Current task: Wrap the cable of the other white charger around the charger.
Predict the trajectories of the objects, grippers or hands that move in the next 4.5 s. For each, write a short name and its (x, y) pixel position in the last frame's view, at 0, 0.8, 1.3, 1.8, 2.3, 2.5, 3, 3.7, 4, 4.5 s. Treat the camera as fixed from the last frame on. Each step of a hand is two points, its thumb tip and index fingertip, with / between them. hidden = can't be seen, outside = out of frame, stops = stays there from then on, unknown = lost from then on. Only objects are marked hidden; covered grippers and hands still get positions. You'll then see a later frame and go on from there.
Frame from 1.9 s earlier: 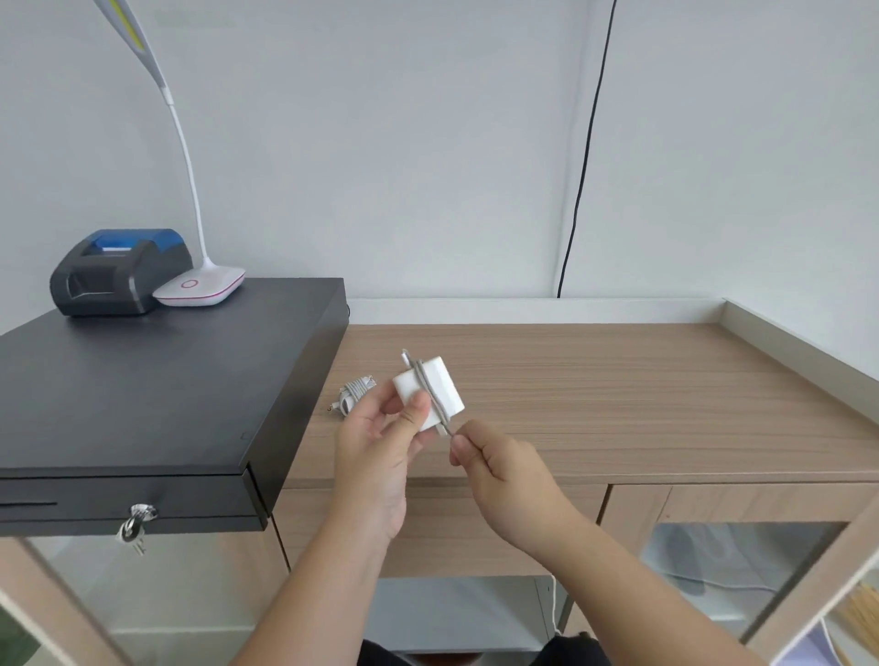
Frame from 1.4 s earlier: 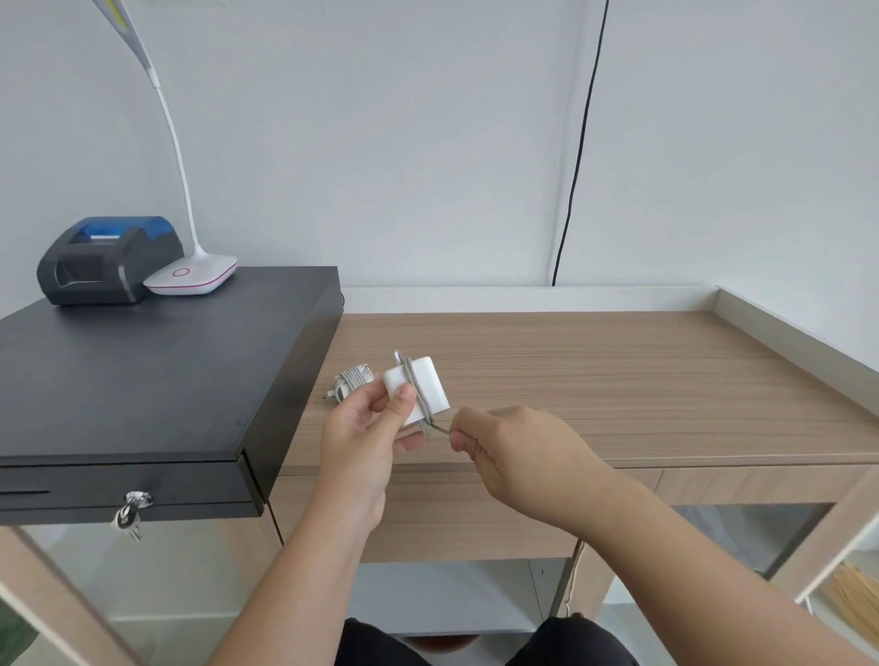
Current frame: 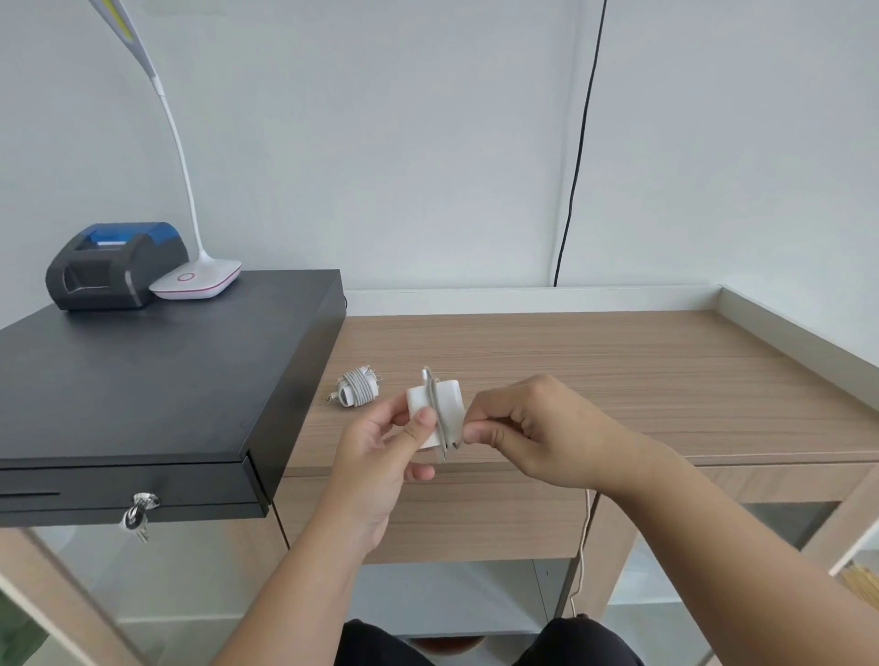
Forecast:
white charger with cable: (437, 413) (462, 457) (460, 461) (467, 456) (480, 481) (479, 491) (466, 463) (448, 432) (447, 438) (464, 467)
left hand: (433, 411)/(440, 396) (457, 455)/(471, 419) (445, 446)/(477, 424) (463, 448)/(473, 414) (479, 470)/(492, 435) (481, 476)/(496, 442) (458, 461)/(472, 424) (441, 429)/(441, 409) (446, 430)/(427, 415) (466, 461)/(452, 434)
right hand: (466, 426)/(472, 441) (462, 420)/(495, 435) (479, 416)/(490, 434) (493, 416)/(500, 435) (496, 413)/(507, 418) (491, 418)/(501, 423) (479, 421)/(496, 438) (467, 473)/(462, 479) (474, 472)/(491, 484) (473, 413)/(487, 412)

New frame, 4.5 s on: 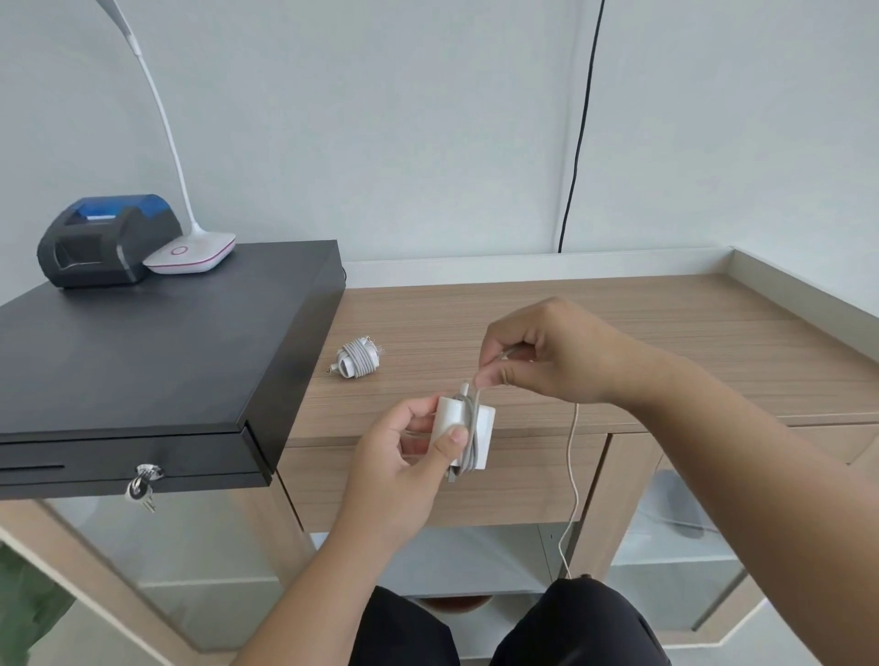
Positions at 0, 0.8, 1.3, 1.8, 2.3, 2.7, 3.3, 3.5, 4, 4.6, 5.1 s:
white charger with cable: (464, 434) (477, 434) (451, 392) (442, 400) (464, 429) (466, 437) (442, 421) (431, 412) (445, 444) (439, 409) (481, 442)
left hand: (466, 428)/(452, 402) (463, 439)/(469, 388) (441, 399)/(440, 366) (434, 397)/(420, 377) (469, 431)/(452, 396) (462, 429)/(460, 401) (446, 415)/(443, 383) (434, 400)/(436, 377) (459, 443)/(453, 410) (450, 416)/(440, 379) (501, 462)/(489, 412)
right hand: (472, 379)/(488, 378) (470, 370)/(485, 406) (459, 435)/(478, 479) (467, 454)/(495, 474) (494, 403)/(503, 410) (475, 390)/(478, 391) (475, 378)/(478, 386) (469, 378)/(475, 383) (463, 396)/(473, 396) (460, 451)/(467, 482) (497, 413)/(517, 414)

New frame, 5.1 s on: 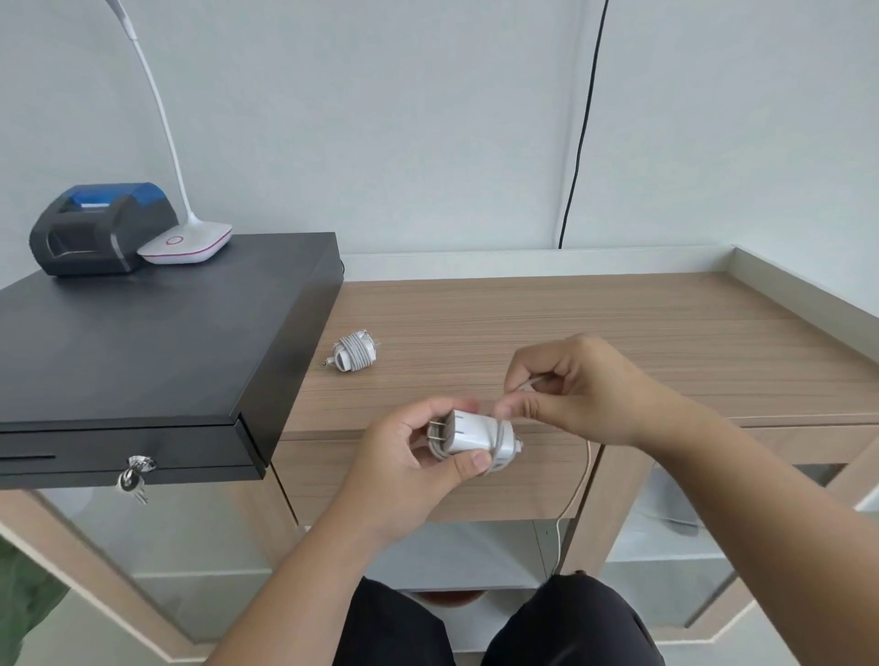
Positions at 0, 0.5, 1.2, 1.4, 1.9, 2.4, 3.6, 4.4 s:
white charger with cable: (477, 438) (450, 403) (455, 439) (463, 449) (444, 465) (439, 421) (453, 423) (482, 476)
left hand: (497, 458)/(486, 408) (460, 412)/(452, 377) (452, 434)/(452, 390) (462, 450)/(450, 380) (438, 484)/(430, 427) (433, 424)/(420, 394) (448, 427)/(435, 397) (478, 494)/(469, 444)
right hand: (494, 409)/(514, 410) (463, 433)/(481, 477) (471, 412)/(502, 431) (455, 409)/(484, 416) (443, 419)/(453, 430) (453, 466)/(432, 469) (459, 477)/(469, 515) (484, 414)/(522, 434)

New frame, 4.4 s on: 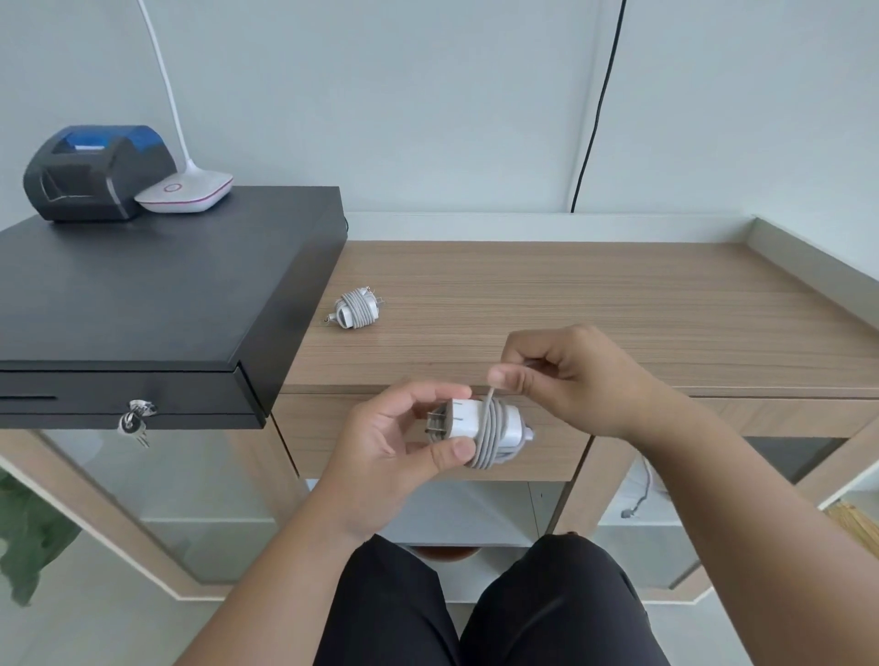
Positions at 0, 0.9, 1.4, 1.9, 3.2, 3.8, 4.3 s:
white charger with cable: (482, 430) (456, 391) (467, 427) (488, 425) (454, 402) (470, 408) (467, 428)
left hand: (477, 446)/(471, 398) (457, 398)/(441, 356) (464, 424)/(470, 380) (468, 417)/(442, 358) (461, 396)/(441, 372) (463, 374)/(442, 370) (475, 424)/(467, 394)
right hand: (487, 369)/(524, 390) (461, 431)/(473, 447) (477, 399)/(499, 407) (486, 419)/(479, 440) (477, 417)/(472, 428) (496, 375)/(493, 380) (493, 397)/(491, 402)

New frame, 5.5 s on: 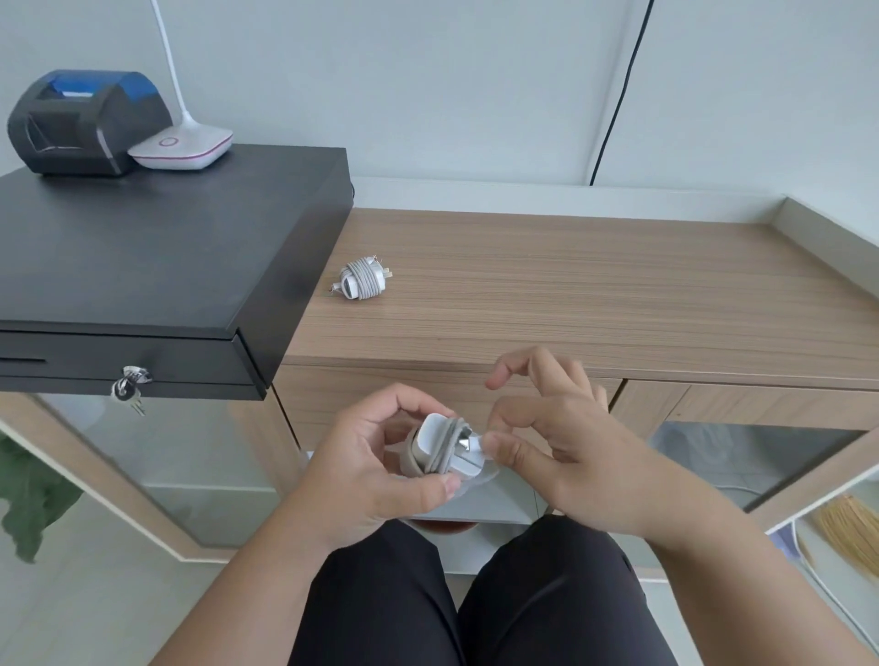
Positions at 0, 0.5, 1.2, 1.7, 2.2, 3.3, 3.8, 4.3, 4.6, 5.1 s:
white charger with cable: (446, 450) (452, 441) (470, 445) (474, 432) (475, 442) (488, 448) (485, 446) (487, 456) (484, 462) (494, 468)
left hand: (460, 485)/(451, 428) (475, 473)/(457, 414) (494, 483)/(476, 411) (496, 474)/(474, 409) (504, 485)/(482, 416) (505, 466)/(492, 430) (504, 461)/(486, 428) (505, 483)/(473, 416) (510, 491)/(492, 427) (517, 494)/(505, 433)
right hand: (478, 440)/(492, 462) (487, 426)/(494, 445) (510, 436)/(532, 457) (518, 445)/(502, 426) (510, 441)/(503, 440) (517, 439)/(514, 444) (510, 437)/(511, 443) (509, 441)/(505, 438) (512, 457)/(518, 465) (523, 464)/(518, 464)

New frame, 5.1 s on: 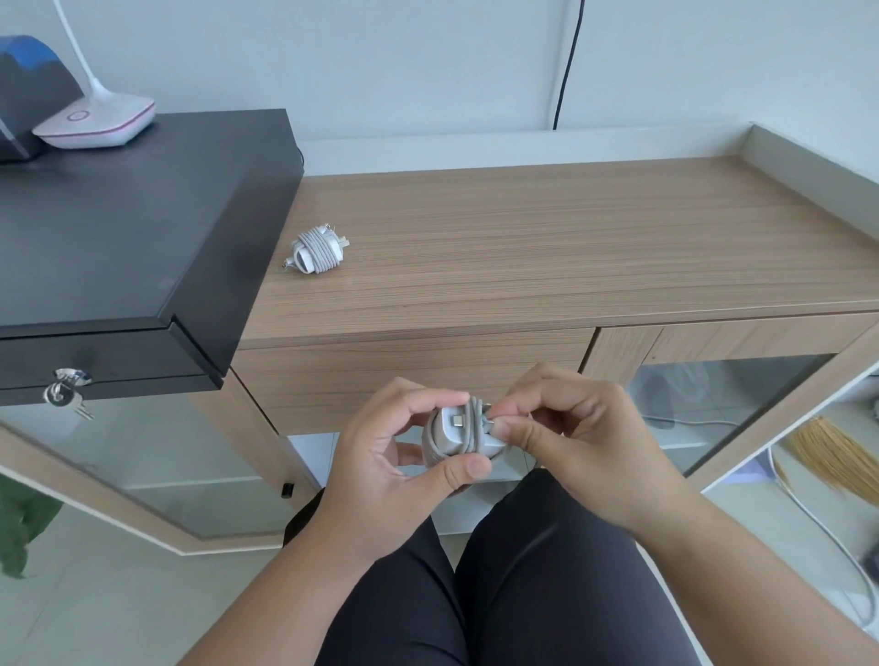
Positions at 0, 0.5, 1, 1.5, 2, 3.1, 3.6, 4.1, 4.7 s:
white charger with cable: (463, 431) (460, 417) (465, 415) (467, 400) (473, 409) (442, 407) (445, 406) (456, 419) (465, 447)
left hand: (489, 455)/(472, 395) (486, 442)/(465, 382) (488, 438)/(465, 380) (496, 426)/(461, 371) (494, 442)/(474, 376) (468, 443)/(439, 381) (463, 443)/(438, 378) (474, 455)/(448, 389) (485, 476)/(474, 407)
right hand: (493, 423)/(488, 424) (496, 410)/(490, 409) (508, 419)/(497, 408) (512, 409)/(497, 378) (517, 413)/(505, 388) (463, 404)/(457, 374) (490, 391)/(468, 375) (487, 402)/(486, 411) (489, 445)/(505, 429)

